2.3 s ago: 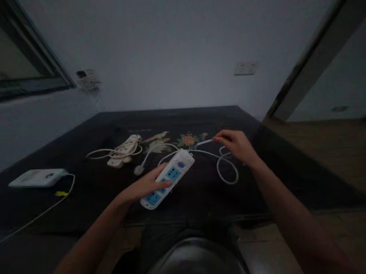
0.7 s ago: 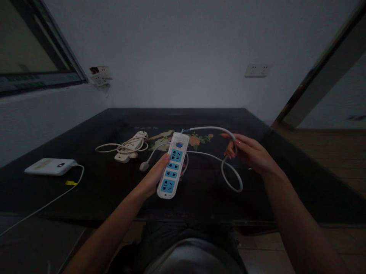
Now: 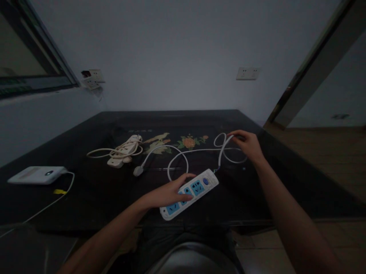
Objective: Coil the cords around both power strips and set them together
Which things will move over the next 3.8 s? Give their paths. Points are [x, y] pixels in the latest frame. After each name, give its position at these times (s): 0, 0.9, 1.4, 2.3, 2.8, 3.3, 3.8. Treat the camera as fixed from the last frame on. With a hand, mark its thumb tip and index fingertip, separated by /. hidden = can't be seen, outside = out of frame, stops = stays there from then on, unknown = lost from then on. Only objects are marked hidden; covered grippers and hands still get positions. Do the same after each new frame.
left hand: [192, 199]/[198, 177] [194, 150]/[193, 137] [199, 142]/[199, 132] [179, 108]/[174, 110] [160, 116]/[158, 113] [174, 109]/[177, 106] [189, 115]/[190, 118]
right hand: [230, 138]/[227, 136] [217, 135]/[214, 133] [222, 134]/[216, 127] [225, 128]/[225, 131] [234, 123]/[234, 129] [242, 123]/[240, 130] [228, 122]/[227, 114]

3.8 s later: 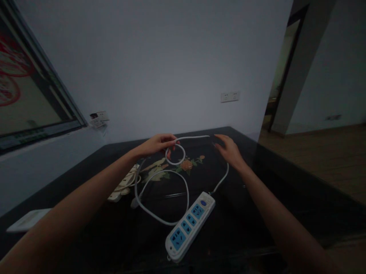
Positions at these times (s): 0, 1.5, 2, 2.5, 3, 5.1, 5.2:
left hand: [177, 144]/[179, 146] [179, 134]/[185, 151] [146, 122]/[146, 124] [169, 110]/[172, 113] [167, 68]/[171, 77] [138, 115]/[137, 133] [143, 121]/[142, 136]
right hand: [215, 144]/[213, 137] [209, 103]/[209, 109] [225, 107]/[225, 111] [219, 108]/[216, 105] [194, 50]/[194, 30] [185, 87]/[186, 94] [181, 100]/[183, 106]

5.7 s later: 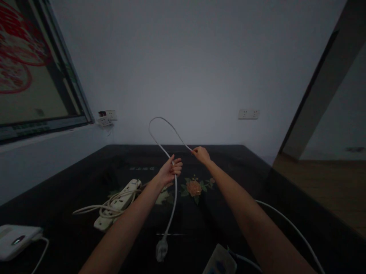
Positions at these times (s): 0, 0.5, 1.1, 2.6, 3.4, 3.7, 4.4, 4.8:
white power strip with blue sockets and cord: [219, 264] [221, 257] outside [190, 256] [198, 245] [198, 239] [191, 222] [190, 222]
right hand: [192, 154]/[193, 152] [190, 165]/[192, 162] [242, 222]/[238, 217] [213, 204]/[209, 203] [203, 221]/[197, 210] [204, 219]/[199, 203] [200, 234]/[190, 215] [195, 238]/[187, 220]

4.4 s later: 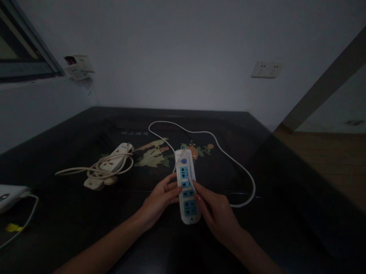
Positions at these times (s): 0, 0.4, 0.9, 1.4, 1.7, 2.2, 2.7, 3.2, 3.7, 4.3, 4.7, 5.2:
white power strip with blue sockets and cord: [187, 186] [186, 185] [180, 178] [176, 175] [180, 180] [196, 188] [190, 183] [188, 179] [215, 141] [205, 152] [201, 151] [197, 156]
left hand: [185, 186]/[185, 174] [182, 185]/[186, 179] [176, 177]/[179, 170] [178, 179]/[172, 164] [181, 187]/[183, 167] [187, 197]/[202, 177] [189, 191]/[197, 168] [185, 187]/[195, 164] [189, 148]/[190, 142] [168, 137]/[169, 139] [166, 137]/[164, 139] [164, 136]/[163, 139]
right hand: [196, 197]/[186, 180] [191, 199]/[182, 183] [188, 202]/[181, 181] [179, 211]/[175, 187] [209, 171]/[204, 151] [219, 186]/[207, 172] [199, 189]/[198, 175] [192, 185]/[191, 173] [214, 142]/[217, 144] [204, 155]/[207, 154] [201, 158]/[203, 152] [199, 158]/[199, 154]

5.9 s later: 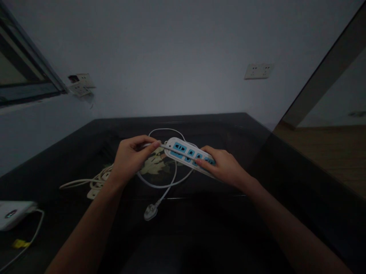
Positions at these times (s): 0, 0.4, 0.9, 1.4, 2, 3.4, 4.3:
white power strip with blue sockets and cord: [194, 157] [194, 156] [209, 143] [202, 157] [202, 160] [194, 169] [194, 161]
left hand: [160, 143]/[159, 145] [160, 143]/[159, 145] [167, 147]/[169, 145] [164, 153]/[160, 155] [159, 158]/[154, 159] [195, 183]/[206, 178] [199, 170]/[199, 164]
right hand: [195, 161]/[199, 157] [195, 160]/[199, 157] [210, 144]/[212, 146] [204, 160]/[210, 157] [203, 163]/[208, 159] [200, 184]/[208, 167] [196, 172]/[204, 162]

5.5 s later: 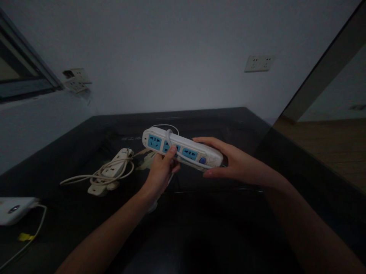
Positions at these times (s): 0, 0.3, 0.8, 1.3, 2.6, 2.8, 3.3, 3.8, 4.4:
white power strip with blue sockets and cord: [182, 150] [182, 149] [182, 152] [182, 151] [194, 143] [187, 149] [188, 149] [190, 149] [184, 150]
left hand: [177, 144]/[178, 153] [179, 144]/[180, 153] [185, 153]/[183, 160] [186, 153]/[184, 161] [173, 152]/[180, 147] [178, 156]/[183, 159] [183, 149]/[182, 152] [185, 152]/[184, 162] [189, 151]/[188, 151]
right hand: [203, 174]/[193, 142] [200, 171]/[192, 144] [186, 163]/[195, 150] [188, 162]/[196, 153] [196, 154]/[207, 150] [191, 162]/[201, 157] [193, 158]/[198, 155] [195, 154]/[202, 154] [187, 162]/[199, 153]

